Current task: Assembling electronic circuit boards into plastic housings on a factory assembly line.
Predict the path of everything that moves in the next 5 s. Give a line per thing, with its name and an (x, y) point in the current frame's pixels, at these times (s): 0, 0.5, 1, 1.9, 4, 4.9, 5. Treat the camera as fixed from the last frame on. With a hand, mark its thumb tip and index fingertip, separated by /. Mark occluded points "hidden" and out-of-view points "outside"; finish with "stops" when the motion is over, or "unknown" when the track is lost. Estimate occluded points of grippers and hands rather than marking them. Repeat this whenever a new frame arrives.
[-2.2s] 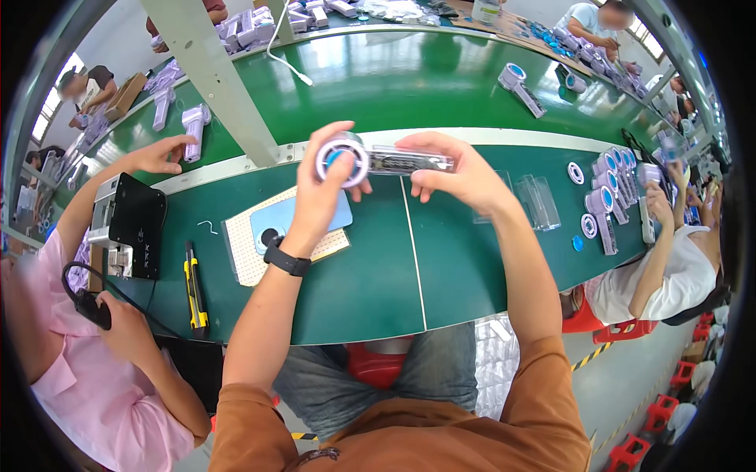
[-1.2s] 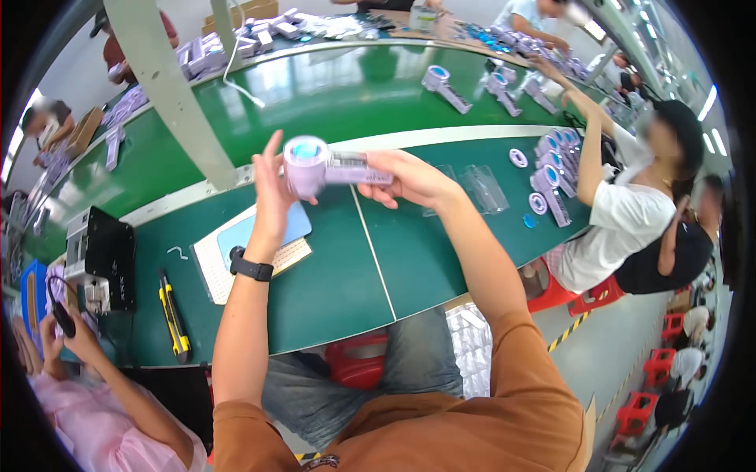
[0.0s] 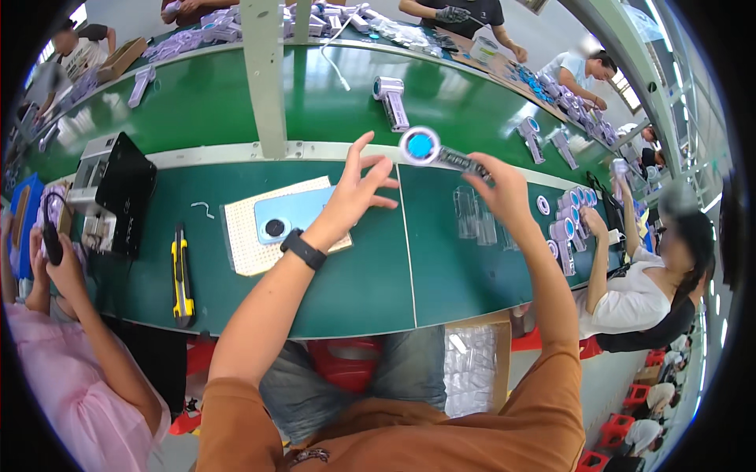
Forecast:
lilac handheld fan: (439, 153) (369, 144) (358, 143) (438, 188) (434, 136) (401, 112) (401, 112)
lilac handheld fan: (530, 138) (530, 138) (530, 138) (530, 138) (530, 138) (459, 132) (437, 150)
clear plastic handle cover: (465, 212) (456, 209) (436, 146) (425, 196) (432, 152) (405, 121) (405, 121)
left hand: (388, 163)/(374, 139) (343, 131)/(357, 133) (338, 135)/(345, 128) (389, 185)/(388, 168) (362, 163)/(358, 170) (376, 166)/(371, 155) (372, 155)/(366, 136)
right hand: (467, 177)/(472, 157) (448, 222)/(462, 185) (426, 160)/(430, 130) (398, 207)/(400, 184) (400, 164)/(417, 139) (479, 155)/(485, 144) (464, 175)/(469, 157)

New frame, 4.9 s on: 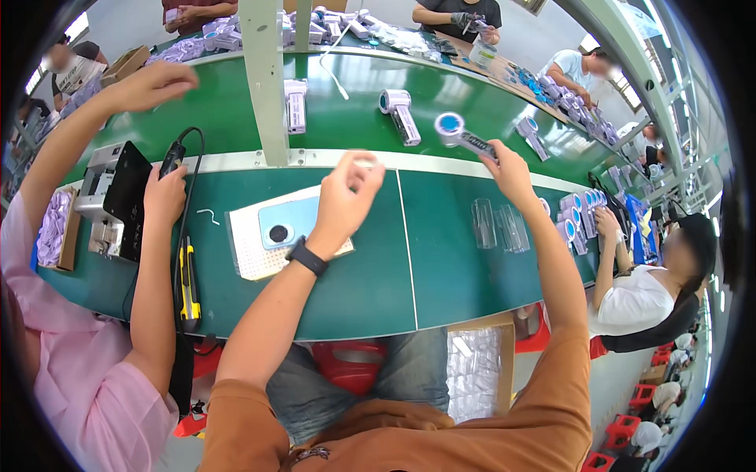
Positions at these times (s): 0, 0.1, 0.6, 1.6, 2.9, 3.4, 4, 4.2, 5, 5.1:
lilac handheld fan: (463, 136) (442, 155) (382, 164) (403, 182) (408, 190) (406, 195) (404, 193) (398, 193) (405, 193) (405, 196)
clear plastic handle cover: (483, 223) (483, 223) (479, 213) (391, 198) (399, 200) (398, 204) (401, 199) (396, 201) (399, 200) (395, 206)
left hand: (381, 169)/(376, 159) (377, 159)/(371, 140) (349, 140)/(361, 135) (377, 178)/(379, 165) (360, 150)/(373, 165) (356, 149)/(376, 169) (350, 145)/(369, 170) (345, 141)/(364, 168) (364, 157)/(379, 168) (368, 164)/(378, 172)
right hand: (483, 158)/(490, 148) (468, 178)/(473, 160) (472, 231)/(486, 195) (380, 209)/(383, 185) (378, 218)/(385, 222) (382, 215)/(383, 219) (380, 207)/(377, 207) (375, 209)/(374, 210) (388, 208)/(393, 181) (384, 215)/(390, 191)

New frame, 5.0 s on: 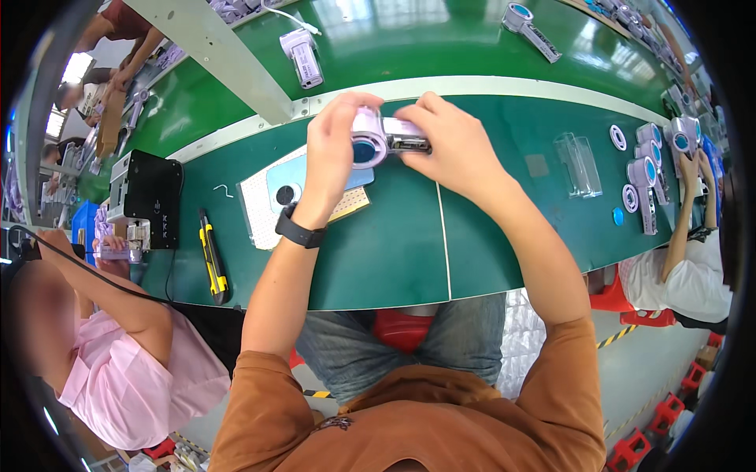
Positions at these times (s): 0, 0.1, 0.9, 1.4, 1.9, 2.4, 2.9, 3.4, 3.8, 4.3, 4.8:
lilac handheld fan: (382, 138) (387, 141) (388, 141) (375, 135) (375, 136) (375, 136) (397, 46) (352, 50) stops
lilac handheld fan: (530, 32) (530, 32) (530, 32) (530, 32) (530, 32) (530, 32) (530, 32) (460, 18) (367, 128) (335, 125) (306, 105)
clear plastic handle cover: (408, 142) (408, 149) (414, 150) (408, 142) (404, 142) (403, 142) (416, 63) (361, 63) stops
clear plastic handle cover: (573, 165) (573, 165) (573, 165) (573, 165) (573, 165) (573, 165) (573, 165) (563, 164) (555, 163) (546, 162) (458, 66)
left hand: (349, 98)/(380, 106) (356, 105)/(379, 112) (331, 93)/(380, 96) (320, 89)/(356, 110) (328, 94)/(362, 110) (328, 95)/(366, 111) (361, 106)/(354, 109) (387, 113)/(376, 129) (370, 93)/(383, 77) (346, 81)/(374, 81) (315, 85)/(341, 80)
right hand: (406, 151)/(406, 118) (406, 160)/(407, 130) (404, 161)/(412, 137) (386, 166)/(393, 134) (381, 162)/(395, 141) (383, 160)/(397, 141) (424, 83)/(427, 48) (475, 41)/(500, 33) (480, 121)/(478, 89) (548, 171)/(561, 143) (473, 61)/(471, 40)

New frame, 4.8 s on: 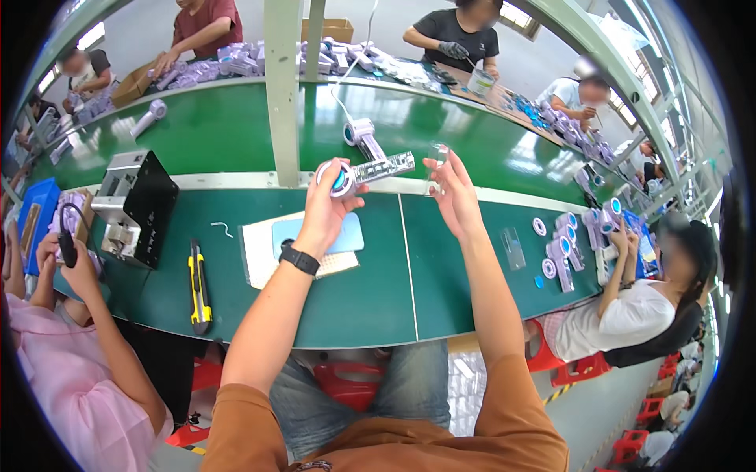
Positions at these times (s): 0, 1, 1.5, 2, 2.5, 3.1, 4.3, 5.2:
lilac handheld fan: (360, 173) (389, 202) (400, 182) (406, 142) (341, 137) stops
clear plastic handle cover: (437, 170) (410, 210) (419, 201) (414, 155) (341, 147) stops
bunch of clear plastic covers: hidden hidden hidden hidden hidden (489, 386) (489, 383) (476, 242)
left hand: (334, 161)/(349, 162) (370, 178)/(376, 178) (347, 160)/(357, 158) (375, 197)/(366, 198) (371, 202)/(359, 206) (384, 220)/(374, 219) (397, 228)/(389, 225) (401, 236)/(396, 232)
right hand: (444, 167)/(443, 150) (394, 222)/(392, 192) (409, 198)/(395, 189) (406, 163)/(416, 144) (400, 211)/(418, 184) (469, 397)/(495, 378) (484, 380)/(499, 377) (465, 225)/(486, 196)

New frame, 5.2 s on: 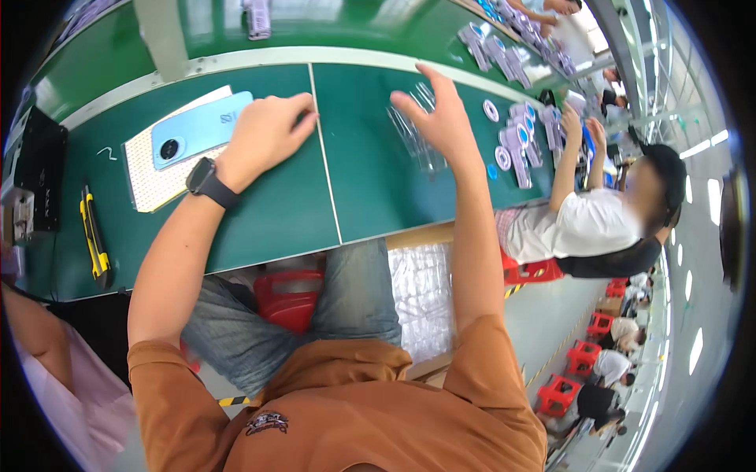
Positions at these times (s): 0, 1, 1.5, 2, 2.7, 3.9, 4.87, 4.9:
lilac handheld fan: (475, 45) (475, 45) (475, 45) (475, 45) (475, 45) (475, 45) (246, 35) (245, 36)
bunch of clear plastic covers: hidden (407, 288) (410, 283) (367, 129) stops
left hand: (314, 116)/(309, 113) (288, 103)/(280, 104) (303, 117)/(296, 115) (315, 121)/(311, 116) (316, 121)/(311, 119) (316, 125)/(307, 124) (249, 34)/(264, 37) (249, 35)/(264, 38)
right hand: (399, 100)/(426, 68) (397, 289)/(411, 290) (395, 286)/(414, 276) (359, 143)/(384, 99) (433, 145)/(456, 122) (390, 74)/(396, 69) (402, 120)/(417, 89) (399, 123)/(416, 91)

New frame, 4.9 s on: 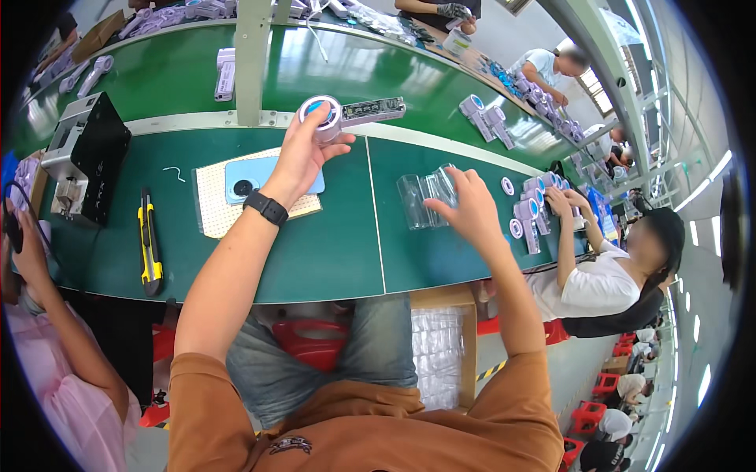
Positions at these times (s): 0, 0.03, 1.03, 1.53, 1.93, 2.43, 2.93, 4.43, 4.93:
lilac handheld fan: (345, 116) (344, 116) (377, 142) (398, 172) (406, 124) (364, 67) (355, 66) stops
lilac handheld fan: (476, 117) (476, 117) (476, 117) (476, 117) (476, 117) (476, 117) (445, 91) (394, 182) (392, 163)
clear plastic handle cover: (449, 183) (448, 183) (458, 166) (427, 186) (421, 144) (369, 65) (359, 76) stops
clear plastic handle cover: hidden hidden hidden hidden hidden hidden (459, 184) (415, 199) (403, 178)
left hand: (326, 103)/(334, 107) (326, 104)/(333, 108) (359, 126)/(372, 122) (390, 160)/(396, 151) (369, 140)/(372, 129) (379, 187)/(359, 194) (381, 180)/(366, 182) (397, 171)/(403, 149) (382, 151)/(384, 144)
right hand: (437, 194)/(451, 168) (435, 197)/(451, 169) (456, 188)/(453, 151) (415, 198)/(414, 163) (420, 140)/(405, 138) (367, 97)/(379, 82) (452, 121)/(461, 116) (399, 208)/(406, 161) (382, 192)/(397, 182)

